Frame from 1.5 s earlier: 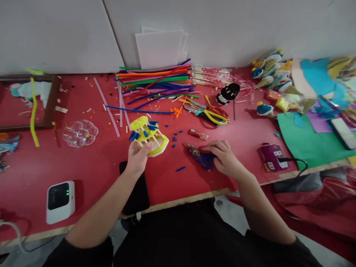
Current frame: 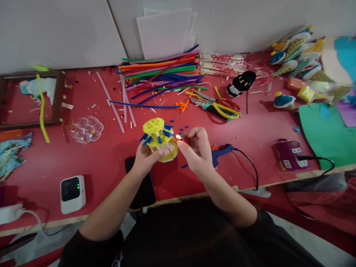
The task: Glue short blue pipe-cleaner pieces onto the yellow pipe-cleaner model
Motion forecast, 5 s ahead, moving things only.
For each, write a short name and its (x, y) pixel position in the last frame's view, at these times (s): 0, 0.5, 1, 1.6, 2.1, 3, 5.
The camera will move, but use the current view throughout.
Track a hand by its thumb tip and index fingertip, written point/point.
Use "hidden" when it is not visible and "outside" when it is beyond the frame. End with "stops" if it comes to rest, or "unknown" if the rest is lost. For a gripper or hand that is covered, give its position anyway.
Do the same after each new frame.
blue hot glue gun: (218, 154) (218, 154) (218, 154) (218, 154) (218, 154) (218, 154) (213, 141)
red lighter: (185, 139) (189, 138) (184, 141) (186, 140) (211, 125) (203, 135) (217, 132)
left hand: (162, 152)/(157, 138) (162, 150)/(157, 138) (163, 151)/(158, 138) (164, 152)/(158, 137) (165, 153)/(159, 136) (171, 152)/(159, 138) (170, 145)/(156, 137)
right hand: (177, 143)/(187, 140) (181, 142)/(185, 136) (177, 147)/(178, 140) (179, 145)/(178, 138) (205, 129)/(205, 122) (199, 142)/(197, 133) (200, 143)/(202, 141)

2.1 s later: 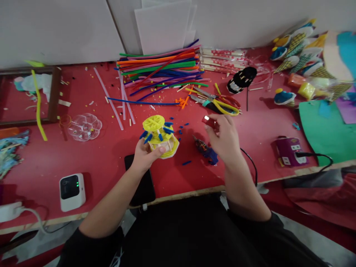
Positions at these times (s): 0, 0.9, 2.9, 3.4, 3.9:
blue hot glue gun: (207, 152) (207, 152) (215, 137) (207, 146) (207, 148)
red lighter: (211, 122) (203, 132) (217, 129) stops
left hand: (165, 150)/(159, 134) (170, 149)/(158, 135) (170, 143)/(156, 134) (173, 149)/(162, 139) (173, 150)/(161, 139)
right hand: (205, 126)/(205, 119) (199, 139)/(196, 130) (199, 141)/(202, 138) (198, 150)/(197, 151) (198, 152)/(198, 152)

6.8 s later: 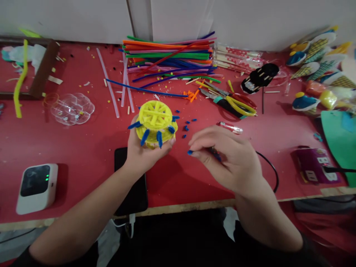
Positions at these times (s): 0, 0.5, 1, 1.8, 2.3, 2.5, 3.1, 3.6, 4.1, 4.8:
yellow pipe-cleaner model: (156, 123) (170, 129) (170, 129) (170, 129) (169, 128) (169, 128) (169, 128) (171, 128) (170, 128) (163, 122)
short blue pipe-cleaner piece: (191, 152) (199, 128) (189, 136) (184, 137) (184, 137) (183, 137) (183, 137) (185, 137) (184, 138) (183, 134)
left hand: (177, 140)/(161, 125) (185, 151)/(167, 124) (184, 150)/(165, 124) (189, 154)/(164, 116) (189, 153)/(164, 115) (189, 152)/(163, 115) (189, 152)/(163, 114) (190, 152)/(165, 115) (189, 151)/(165, 117) (180, 143)/(162, 123)
right hand: (193, 150)/(188, 156) (199, 136)/(201, 130) (189, 143)/(187, 138) (186, 145)/(184, 142) (186, 144)/(184, 143) (186, 144)/(183, 144) (187, 143)/(184, 143) (190, 143)/(187, 141) (188, 142)/(184, 144) (227, 128)/(229, 131)

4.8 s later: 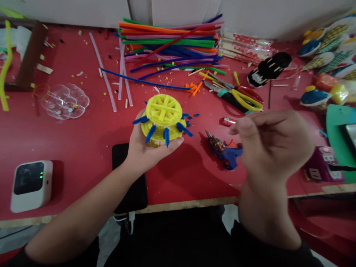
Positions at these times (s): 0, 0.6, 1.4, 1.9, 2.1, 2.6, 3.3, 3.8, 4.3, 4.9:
yellow pipe-cleaner model: (164, 117) (164, 118) (159, 117) (150, 122) (152, 120) (148, 112) (155, 118) (155, 119) (157, 120) (154, 116)
red lighter: (228, 122) (238, 121) (229, 118) (232, 130) stops
short blue pipe-cleaner piece: (185, 130) (181, 132) (178, 129) (173, 125) (175, 119) (169, 101) (178, 108) (178, 109) (179, 109) (175, 106)
red and yellow handled scissors: (240, 96) (240, 96) (240, 96) (240, 96) (241, 92) (254, 76) (224, 157) (223, 157) (219, 156) (221, 152)
left hand: (181, 140)/(163, 118) (181, 142)/(164, 122) (177, 137)/(155, 113) (178, 139)/(166, 131) (178, 139)/(170, 130) (175, 132)/(157, 118) (174, 138)/(143, 115) (172, 140)/(143, 116) (175, 141)/(144, 117) (173, 137)/(144, 116)
right hand: (234, 124)/(236, 127) (241, 124)/(234, 122) (225, 128)/(219, 123) unknown

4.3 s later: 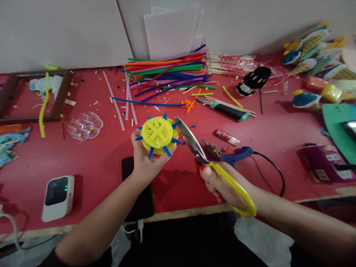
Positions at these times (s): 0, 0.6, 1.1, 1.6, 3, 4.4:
yellow pipe-cleaner model: (159, 135) (156, 132) (153, 131) (158, 133) (170, 140) (172, 141)
red lighter: (227, 137) (227, 137) (227, 137) (227, 137) (208, 143) (205, 148)
short blue pipe-cleaner piece: (176, 124) (173, 122) (158, 113) (167, 117) (186, 130) (187, 131)
red and yellow handled scissors: (208, 162) (210, 159) (244, 119) (245, 125) (251, 124) (251, 124)
left hand: (176, 152)/(148, 133) (174, 148)/(148, 133) (164, 143)/(159, 126) (171, 148)/(167, 129) (186, 165)/(180, 146) (184, 160)/(182, 145)
right hand: (199, 169)/(213, 186) (201, 164)/(214, 181) (247, 125)/(252, 120) (259, 122)/(252, 119) (199, 147)/(217, 147) (196, 154)/(220, 160)

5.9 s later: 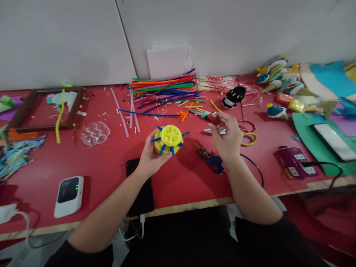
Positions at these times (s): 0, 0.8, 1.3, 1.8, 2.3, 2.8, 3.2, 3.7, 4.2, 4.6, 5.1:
yellow pipe-cleaner model: (169, 139) (151, 133) (149, 130) (156, 141) (162, 149) stops
blue hot glue gun: (212, 159) (212, 159) (216, 157) (248, 148) (248, 136) stops
red lighter: (221, 129) (230, 110) hidden hidden hidden hidden hidden hidden hidden hidden hidden
long blue pipe cleaner: (149, 114) (149, 114) (149, 114) (149, 114) (149, 114) (149, 114) (149, 114) (152, 112) (149, 90) (163, 82) (200, 78)
tiny blue pipe-cleaner offcuts: (185, 134) (185, 134) (185, 134) (185, 134) (177, 129) (179, 133) (181, 136) (165, 115) stops
left hand: (174, 154)/(160, 134) (167, 144)/(151, 135) (162, 140)/(149, 133) unknown
right hand: (210, 124)/(215, 116) (225, 116)/(223, 114) (231, 164)/(217, 154) (256, 148)/(242, 147) (173, 142)/(170, 128) (174, 137)/(168, 136) (181, 141)/(175, 130) (170, 116)/(163, 119) (164, 111)/(164, 110) (155, 80)/(160, 95) (195, 67)/(197, 72)

